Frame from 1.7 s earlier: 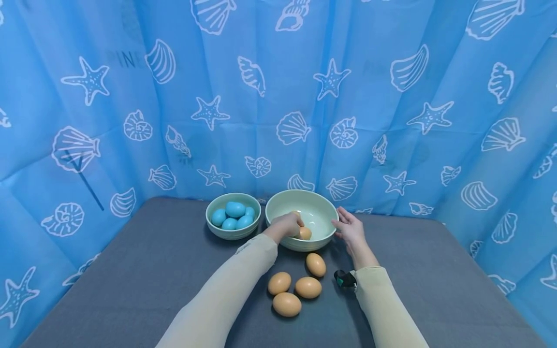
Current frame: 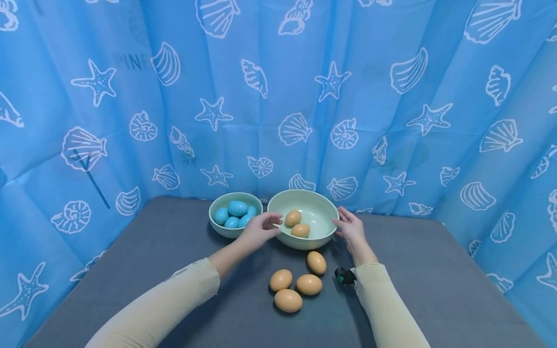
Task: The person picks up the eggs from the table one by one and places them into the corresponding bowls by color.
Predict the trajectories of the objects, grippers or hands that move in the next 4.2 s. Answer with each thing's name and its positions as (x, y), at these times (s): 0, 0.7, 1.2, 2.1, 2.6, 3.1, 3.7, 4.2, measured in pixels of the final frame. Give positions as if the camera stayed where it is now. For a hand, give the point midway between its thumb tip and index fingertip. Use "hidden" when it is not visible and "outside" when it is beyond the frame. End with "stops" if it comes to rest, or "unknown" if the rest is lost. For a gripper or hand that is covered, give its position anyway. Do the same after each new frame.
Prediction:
brown egg: (280, 280) (280, 280) (280, 280) (281, 279) (281, 271) (282, 261) (279, 241) (278, 226)
left hand: (288, 223) (286, 267) (288, 276) (289, 280) (289, 271) (291, 260) (287, 240) (286, 225)
right hand: (343, 212) (343, 212) (342, 212) (342, 212) (342, 213) (343, 213) (344, 200) (344, 202)

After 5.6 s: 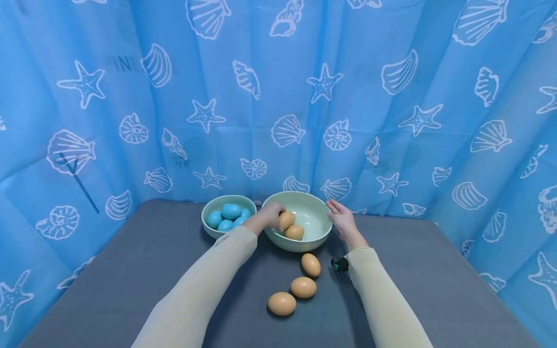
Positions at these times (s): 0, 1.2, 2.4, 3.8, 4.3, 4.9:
left hand: (289, 222) (295, 225) (282, 242) (287, 299) stops

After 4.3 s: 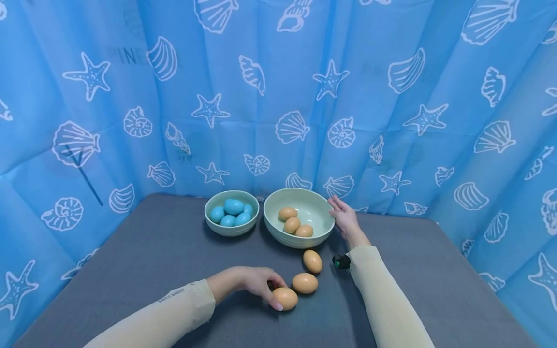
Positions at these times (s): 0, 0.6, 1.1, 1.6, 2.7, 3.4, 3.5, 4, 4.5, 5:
brown egg: (284, 299) (283, 295) (276, 278) (274, 256) (283, 228) (295, 225) (296, 227) (298, 230) stops
left hand: (289, 300) (289, 296) (284, 278) (283, 257) (290, 228) (302, 224) (302, 225) (302, 232) stops

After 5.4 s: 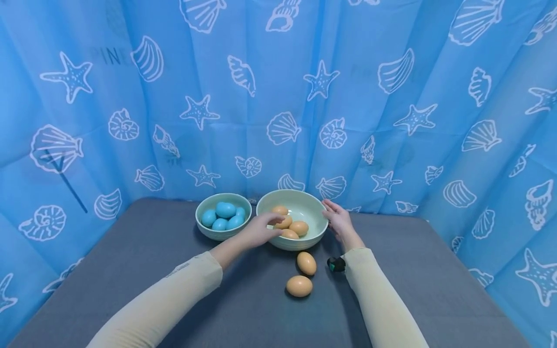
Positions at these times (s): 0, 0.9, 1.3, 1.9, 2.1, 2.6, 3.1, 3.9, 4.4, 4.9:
brown egg: (299, 286) (299, 286) (299, 286) (299, 286) (299, 286) (299, 285) (299, 286) (296, 287) (287, 284) (282, 265)
left hand: (290, 225) (283, 253) (291, 273) (293, 282) (296, 284) (301, 288) (304, 286) (301, 288) (292, 285) (288, 267)

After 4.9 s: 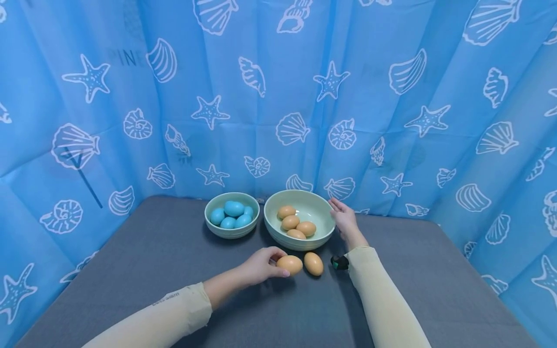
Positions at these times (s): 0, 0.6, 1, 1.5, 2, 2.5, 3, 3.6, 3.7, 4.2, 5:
brown egg: (289, 265) (290, 239) (291, 227) (295, 223) (297, 224) (299, 224) stops
left hand: (295, 267) (295, 241) (297, 229) (300, 223) (301, 224) (304, 225) (305, 225) (302, 229) (302, 230) (299, 218) (312, 251)

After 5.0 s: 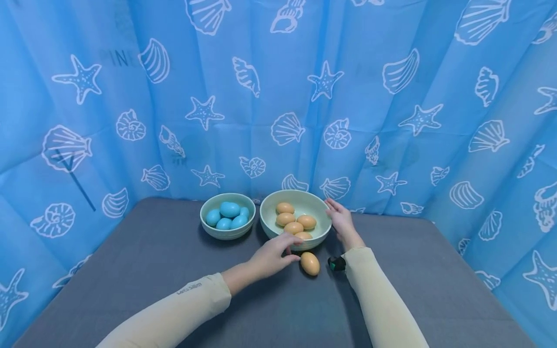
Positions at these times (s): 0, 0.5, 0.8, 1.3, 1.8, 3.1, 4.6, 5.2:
brown egg: (310, 264) (310, 264) (313, 265) (311, 271) (307, 273) (292, 245) (280, 223) (281, 230)
left hand: (308, 251) (318, 268) (320, 266) (320, 272) (316, 274) (300, 246) (289, 223) (288, 227)

